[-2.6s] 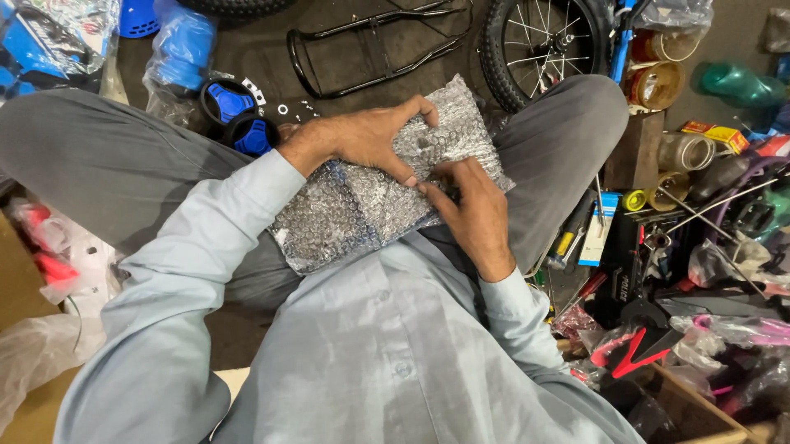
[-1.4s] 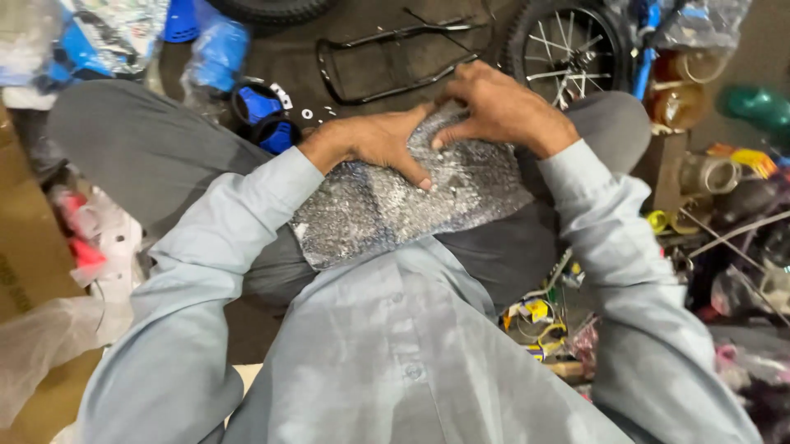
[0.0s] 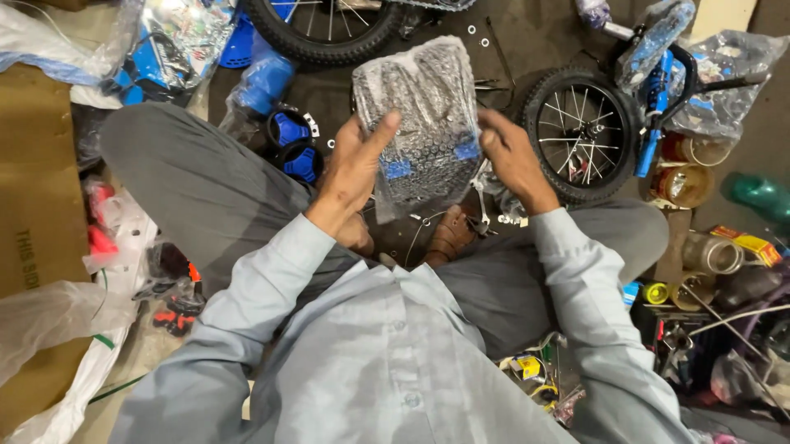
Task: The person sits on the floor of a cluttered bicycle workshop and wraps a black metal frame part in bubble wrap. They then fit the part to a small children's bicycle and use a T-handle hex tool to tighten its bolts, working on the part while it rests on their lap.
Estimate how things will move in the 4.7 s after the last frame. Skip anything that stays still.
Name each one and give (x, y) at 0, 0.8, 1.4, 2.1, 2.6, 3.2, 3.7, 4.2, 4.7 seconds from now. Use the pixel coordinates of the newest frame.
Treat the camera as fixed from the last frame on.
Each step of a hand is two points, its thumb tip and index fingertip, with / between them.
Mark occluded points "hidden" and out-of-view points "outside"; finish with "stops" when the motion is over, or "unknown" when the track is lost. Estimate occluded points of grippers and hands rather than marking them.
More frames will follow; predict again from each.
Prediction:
bubble-wrapped seat pad: (417, 123) (496, 143) (576, 57) (453, 66) (452, 69) (456, 62) (441, 85) (421, 82) (437, 79)
black metal carrier rack: (491, 89) (491, 89) (445, 137) (437, 99) (447, 101) (445, 92) (444, 104) (432, 103) (448, 105)
left hand: (392, 118)/(398, 105) (373, 140)/(388, 105) (401, 131)/(409, 120) (431, 69)/(422, 58) (433, 61)/(444, 52) (439, 53)/(423, 1) (432, 76)/(429, 68) (409, 68)/(408, 57) (423, 73)/(420, 60)
right hand: (478, 137)/(469, 118) (534, 117)/(527, 105) (603, 83)/(621, 62) (487, 76)/(475, 66) (498, 71)/(478, 59) (479, 84)/(485, 48) (476, 75)/(470, 54) (553, 117)/(550, 98) (457, 182)/(449, 176)

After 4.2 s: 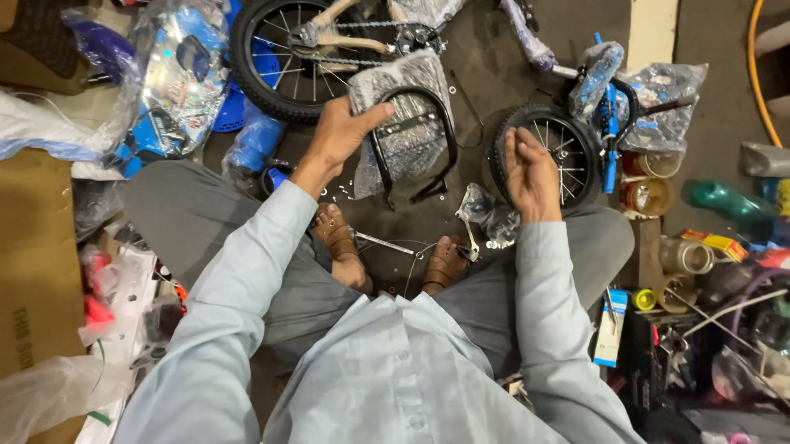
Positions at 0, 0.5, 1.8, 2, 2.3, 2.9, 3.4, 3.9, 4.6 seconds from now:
bubble-wrapped seat pad: (401, 121) (415, 117) (422, 116) (423, 118) (420, 116) (424, 117) (422, 116) (420, 116) (410, 114)
black metal carrier rack: (413, 138) (427, 138) (437, 134) (438, 136) (436, 134) (438, 135) (437, 135) (435, 135) (423, 132)
left hand: (389, 110)/(387, 101) (403, 113)/(398, 103) (413, 124)/(405, 116) (413, 123)/(405, 117) (411, 121)/(405, 116) (415, 125)/(406, 117) (415, 124)/(406, 116) (412, 124)/(403, 114) (400, 108)/(394, 100)
right hand: (522, 140)/(517, 124) (445, 206)/(436, 201) (412, 150)/(423, 145) (409, 150)/(425, 149) (408, 156)/(423, 147) (412, 153)/(420, 142) (409, 160)/(425, 157) (414, 159)/(428, 160) (470, 175)/(471, 161)

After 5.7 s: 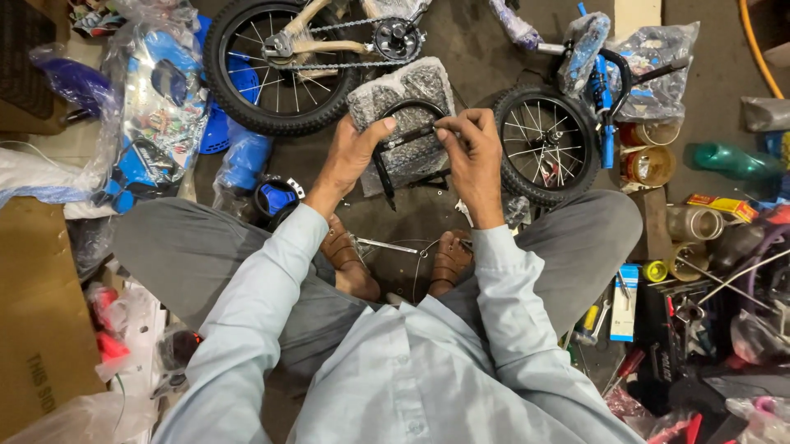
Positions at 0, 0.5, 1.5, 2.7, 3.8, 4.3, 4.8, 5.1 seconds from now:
bubble-wrapped seat pad: (402, 121) (401, 121) (400, 122) (418, 135) (413, 130) (410, 128) (409, 131) (415, 129)
black metal carrier rack: (411, 141) (410, 141) (411, 142) (416, 156) (417, 153) (416, 152) (416, 149) (425, 149)
left hand: (391, 122)/(395, 104) (393, 123)/(395, 104) (393, 122)/(395, 103) (407, 133)/(412, 112) (406, 130)/(413, 110) (404, 127)/(410, 106) (405, 123)/(409, 104) (412, 123)/(414, 101)
right hand: (438, 132)/(438, 122) (433, 135)/(439, 121) (429, 137)/(437, 122) (450, 172)/(437, 143) (440, 164)/(437, 143) (442, 154)/(445, 135) (446, 151)/(450, 132) (451, 150)/(454, 132)

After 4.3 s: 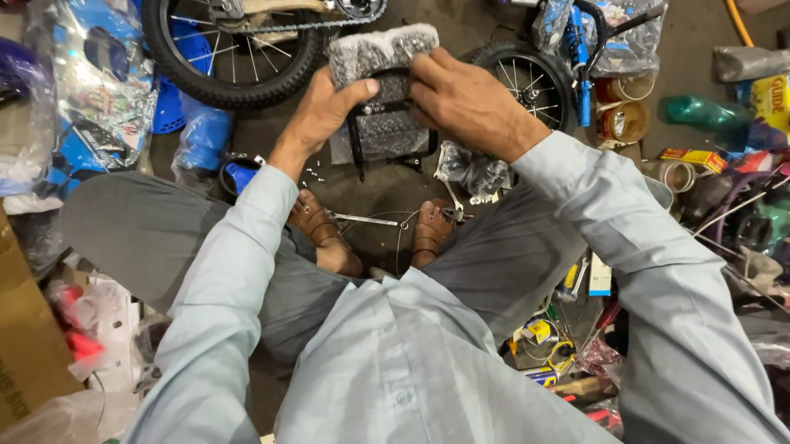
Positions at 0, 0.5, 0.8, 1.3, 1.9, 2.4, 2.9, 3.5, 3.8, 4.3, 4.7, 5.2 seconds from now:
bubble-wrapped seat pad: (380, 90) (379, 93) (386, 91) (400, 90) (398, 88) (386, 87) (381, 60) (397, 85) (390, 89) (383, 96) stops
black metal carrier rack: (389, 116) (388, 114) (398, 113) (404, 116) (408, 110) (397, 115) (389, 93) (407, 108) (399, 110) stops
metal T-handle socket wrench: (605, 235) (605, 235) (605, 235) (605, 235) (605, 235) (605, 235) (566, 183) (754, 82) (675, 39) (518, 96) (620, 82) (542, 116)
left hand: (374, 88)/(378, 67) (374, 84)/(377, 64) (382, 83)/(382, 60) (393, 93)/(393, 73) (397, 87)/(394, 66) (374, 87)/(370, 60) (370, 64)/(363, 34) (385, 85)/(385, 67) (379, 80)/(381, 61) (373, 84)/(375, 68) stops
right hand: (416, 117)/(418, 95) (420, 113)/(423, 91) (426, 111)/(428, 91) (428, 116)/(437, 100) (433, 110)/(440, 93) (549, 91)/(563, 81) (559, 191)/(572, 186) (745, 78)/(753, 73) (721, 24)/(708, 22) (547, 88)/(532, 87) (615, 77)/(623, 57) (531, 111)/(542, 87)

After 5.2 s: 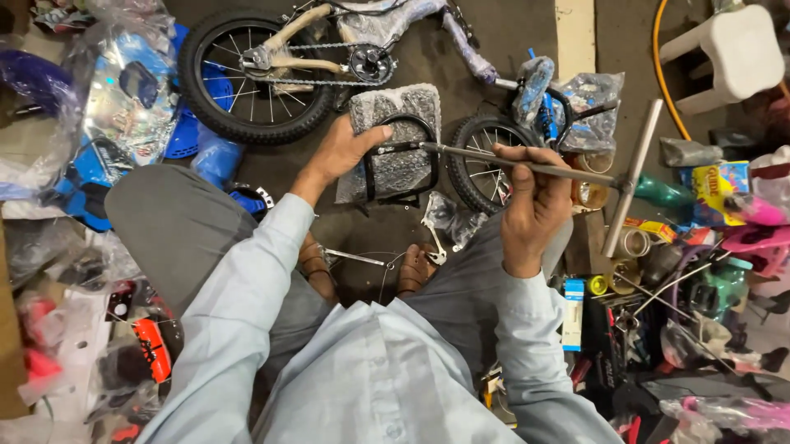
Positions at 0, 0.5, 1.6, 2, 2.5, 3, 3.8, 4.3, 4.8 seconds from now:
metal T-handle socket wrench: (537, 166) (497, 167) (579, 144) (654, 120) (531, 125) (532, 114) (616, 116) (584, 134) (618, 107)
right hand: (522, 166)/(532, 149) (483, 181)/(478, 162) (461, 155)/(487, 140) (525, 150)/(604, 151) (551, 185)/(575, 124) (590, 192)/(571, 138) (605, 184)/(585, 124) (607, 214)/(567, 144) (561, 165)/(597, 119)

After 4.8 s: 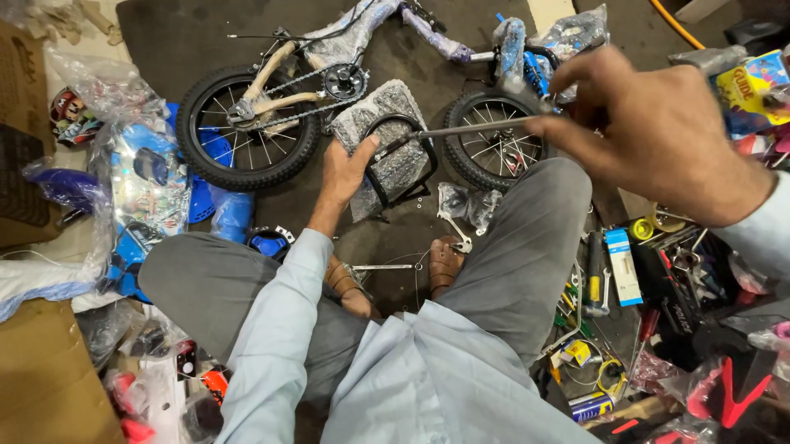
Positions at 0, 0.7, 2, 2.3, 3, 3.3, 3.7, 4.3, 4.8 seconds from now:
metal T-handle socket wrench: (484, 126) (489, 133) (491, 143) (503, 120) (456, 144) (455, 155) (458, 151) (451, 144) (441, 162)
right hand: (544, 134)/(567, 79) (607, 134)/(540, 114) (538, 148)/(553, 114) (568, 132)/(568, 101) (518, 146)/(527, 118) (545, 166)/(495, 150) (524, 170)/(507, 136) (508, 154)/(499, 112) (494, 176)/(495, 127)

